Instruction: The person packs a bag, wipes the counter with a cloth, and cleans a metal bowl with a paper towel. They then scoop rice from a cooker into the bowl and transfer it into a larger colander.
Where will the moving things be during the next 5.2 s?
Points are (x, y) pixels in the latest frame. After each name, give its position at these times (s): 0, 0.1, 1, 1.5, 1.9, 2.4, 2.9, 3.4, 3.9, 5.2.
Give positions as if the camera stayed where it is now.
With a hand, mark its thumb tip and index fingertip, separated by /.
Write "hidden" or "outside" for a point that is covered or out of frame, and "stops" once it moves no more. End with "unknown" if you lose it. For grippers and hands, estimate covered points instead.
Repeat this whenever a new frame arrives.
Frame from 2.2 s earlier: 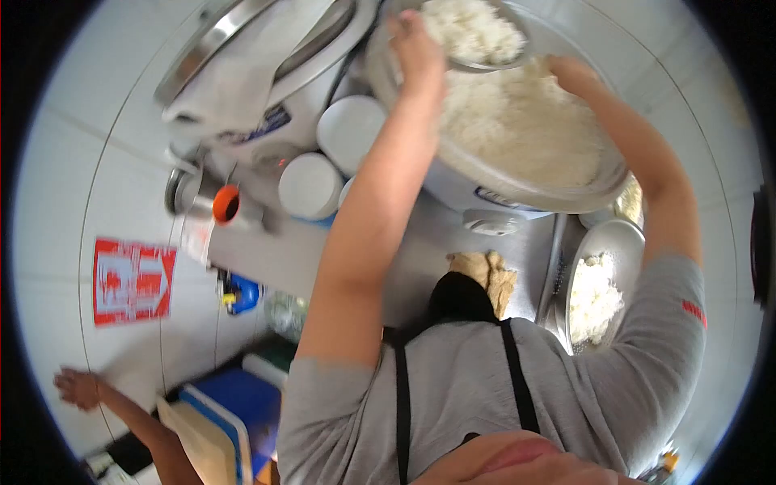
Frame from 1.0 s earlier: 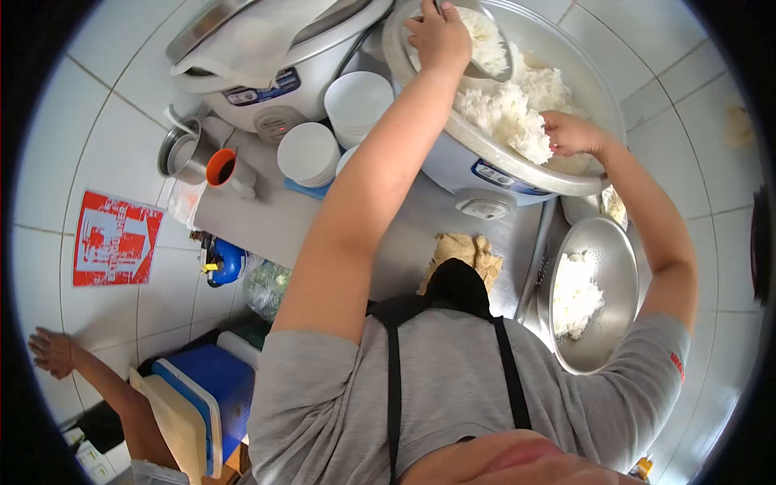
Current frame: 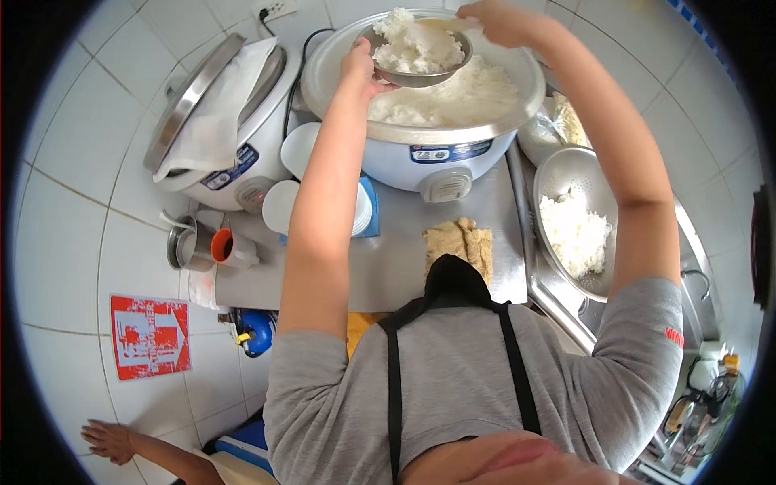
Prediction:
small steel bowl: (415, 53) (455, 51) (596, 177) (607, 141) (522, 70) (432, 47) (389, 44) (342, 37) (337, 29) (392, 71)
white plastic rice paddle: (449, 23) (510, 17) (604, 223) (569, 216) (568, 213) (568, 208) (576, 217) (462, 38) (421, 53) (427, 67)
left hand: (365, 38)/(380, 43) (403, 25)/(419, 32) (611, 174)/(634, 175) (590, 103)/(590, 87) (489, 42)/(484, 26) (388, 48)/(386, 40) (347, 52)/(351, 45) (302, 57)/(295, 56) (299, 46)/(284, 42) (356, 50)/(354, 39)
right hand: (490, 30)/(467, 21) (550, 25)/(526, 12) (621, 240)/(615, 233) (597, 219)/(593, 215) (574, 203)/(572, 202) (581, 222)/(581, 213) (588, 231)/(592, 228) (500, 41)/(487, 30) (432, 52)/(430, 50) (443, 60)/(453, 61)

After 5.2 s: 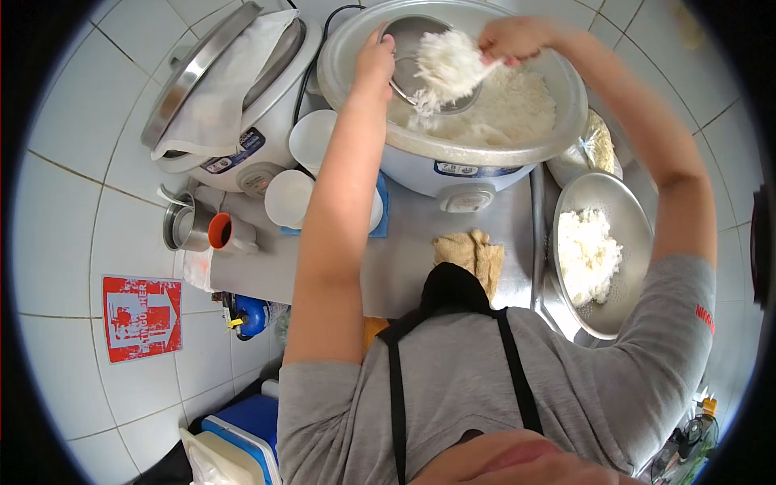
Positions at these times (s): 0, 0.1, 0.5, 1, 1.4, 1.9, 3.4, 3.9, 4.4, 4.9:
small steel bowl: (427, 65) (437, 63) (417, 54) (409, 43) (407, 47) (402, 42) (608, 225) (644, 215) (603, 136) (589, 198)
white plastic rice paddle: (468, 68) (457, 44) (495, 15) (545, 116) (540, 120) (473, 124) (614, 257) (589, 284) (623, 265) (588, 278)
left hand: (388, 35)/(386, 22) (388, 40)/(389, 31) (368, 48)/(364, 40) (359, 40)/(350, 31) (357, 36)/(348, 26) (353, 32)/(337, 23) (634, 233)/(653, 242) (634, 189)/(653, 180) (583, 96)/(582, 74) (548, 169)/(545, 136)
right hand: (488, 64)/(498, 66) (481, 44)/(488, 45) (530, 20)/(532, 18) (543, 106)/(555, 102) (537, 110)/(548, 110) (491, 127)/(489, 127) (622, 271)/(618, 261) (602, 301)/(601, 299) (636, 275)/(636, 272) (615, 275)/(615, 275)

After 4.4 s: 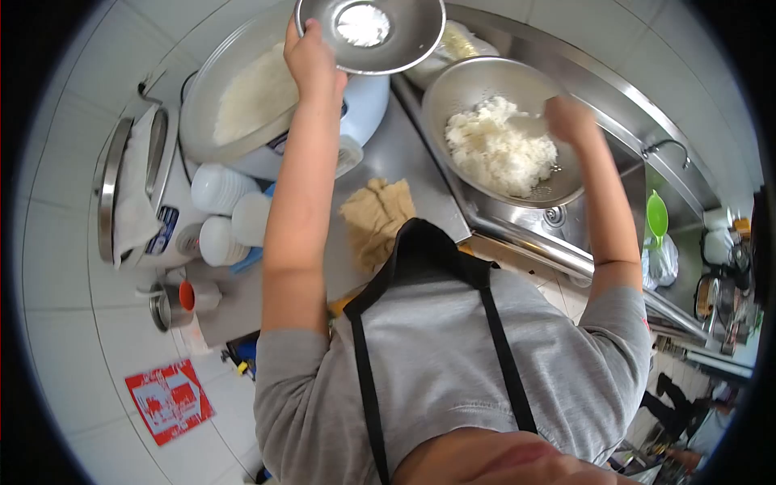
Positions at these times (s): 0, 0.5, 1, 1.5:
small steel bowl: (370, 27) (365, 81) (180, 90) (238, 176)
white plastic rice paddle: (529, 124) (505, 159) outside (258, 94)
left hand: (316, 18)/(313, 4) (301, 93)/(299, 72) (158, 123)/(154, 112) (195, 215)/(193, 192)
right hand: (549, 123)/(549, 122) (530, 139)/(533, 139) (458, 8)/(456, 3) (322, 92)/(294, 72)

